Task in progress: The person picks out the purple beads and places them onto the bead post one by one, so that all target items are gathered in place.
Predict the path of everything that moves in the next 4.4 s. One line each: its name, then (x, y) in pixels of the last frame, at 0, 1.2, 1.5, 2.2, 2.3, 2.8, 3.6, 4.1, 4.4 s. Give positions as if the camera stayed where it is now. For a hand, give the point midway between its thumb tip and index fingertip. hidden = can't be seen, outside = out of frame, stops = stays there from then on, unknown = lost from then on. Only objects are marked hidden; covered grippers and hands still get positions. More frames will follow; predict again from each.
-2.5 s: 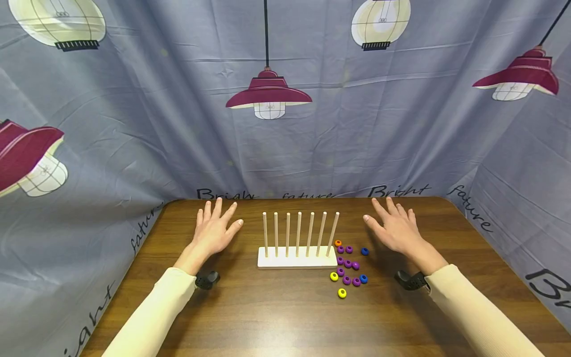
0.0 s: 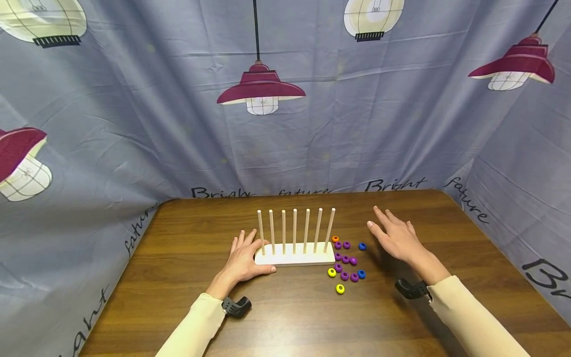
purple bead: (346, 245) (346, 245) (346, 245) (347, 244) (347, 244) (347, 244) (347, 238) (344, 225) (343, 214)
right hand: (377, 215) (359, 237) (354, 240) (353, 245) (353, 245) (353, 246) (352, 239) (349, 225) (349, 215)

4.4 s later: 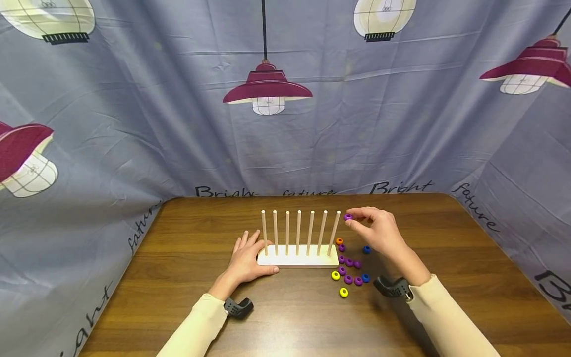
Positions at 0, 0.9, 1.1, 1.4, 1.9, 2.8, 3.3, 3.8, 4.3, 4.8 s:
purple bead: (348, 217) (340, 206) (339, 207) (338, 209) (337, 214) (337, 217) (328, 253) stops
right hand: (354, 218) (345, 208) (345, 209) (343, 211) (344, 216) (343, 219) (344, 219) (346, 221) (355, 228) (361, 242)

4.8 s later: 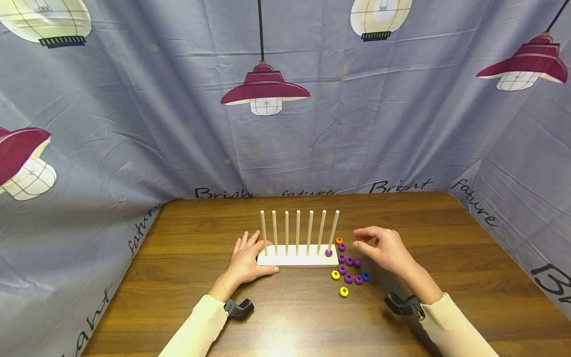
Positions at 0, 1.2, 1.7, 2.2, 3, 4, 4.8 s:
purple bead: (358, 263) (358, 263) (356, 261) (356, 261) (354, 258) (356, 254) (355, 226)
right hand: (361, 240) (362, 260) (361, 262) (362, 262) (361, 258) (361, 254) (360, 227)

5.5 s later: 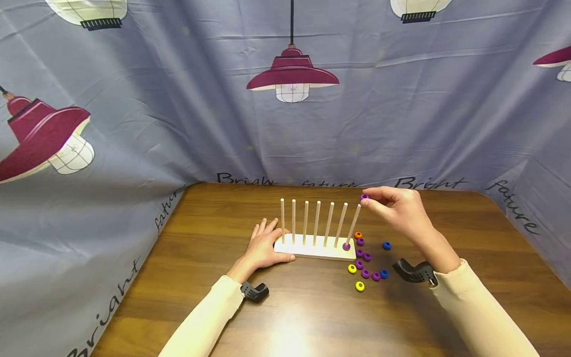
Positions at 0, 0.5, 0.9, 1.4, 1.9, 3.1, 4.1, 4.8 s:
purple bead: (364, 196) (360, 200) (358, 202) (359, 205) (357, 206) (347, 243) stops
right hand: (370, 199) (366, 201) (365, 204) (366, 206) (365, 208) (371, 210) (379, 235) (381, 241)

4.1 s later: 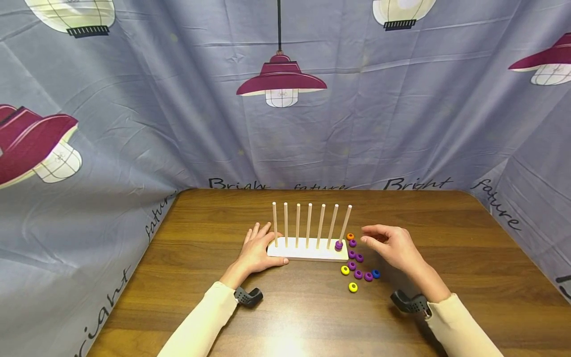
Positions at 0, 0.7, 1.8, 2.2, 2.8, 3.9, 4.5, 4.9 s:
purple bead: (359, 258) (359, 258) (359, 258) (359, 257) (359, 257) (365, 240) (365, 212) (361, 201)
right hand: (369, 236) (372, 241) (362, 257) (362, 258) (364, 260) (369, 241) (370, 215) (365, 203)

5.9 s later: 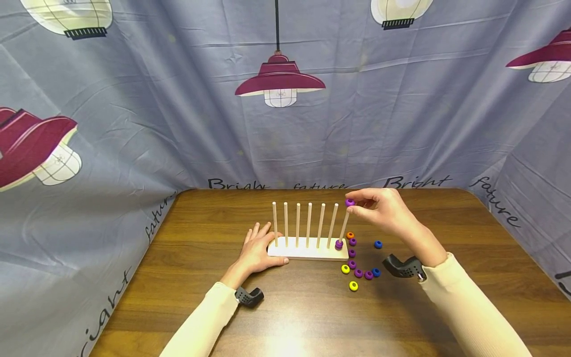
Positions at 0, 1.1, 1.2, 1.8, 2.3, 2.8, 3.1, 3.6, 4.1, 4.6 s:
purple bead: (350, 202) (349, 207) (349, 208) (340, 240) stops
right hand: (354, 204) (354, 209) (354, 209) (356, 210) (358, 212) (360, 220) (360, 230) (358, 235) (357, 240) (358, 243)

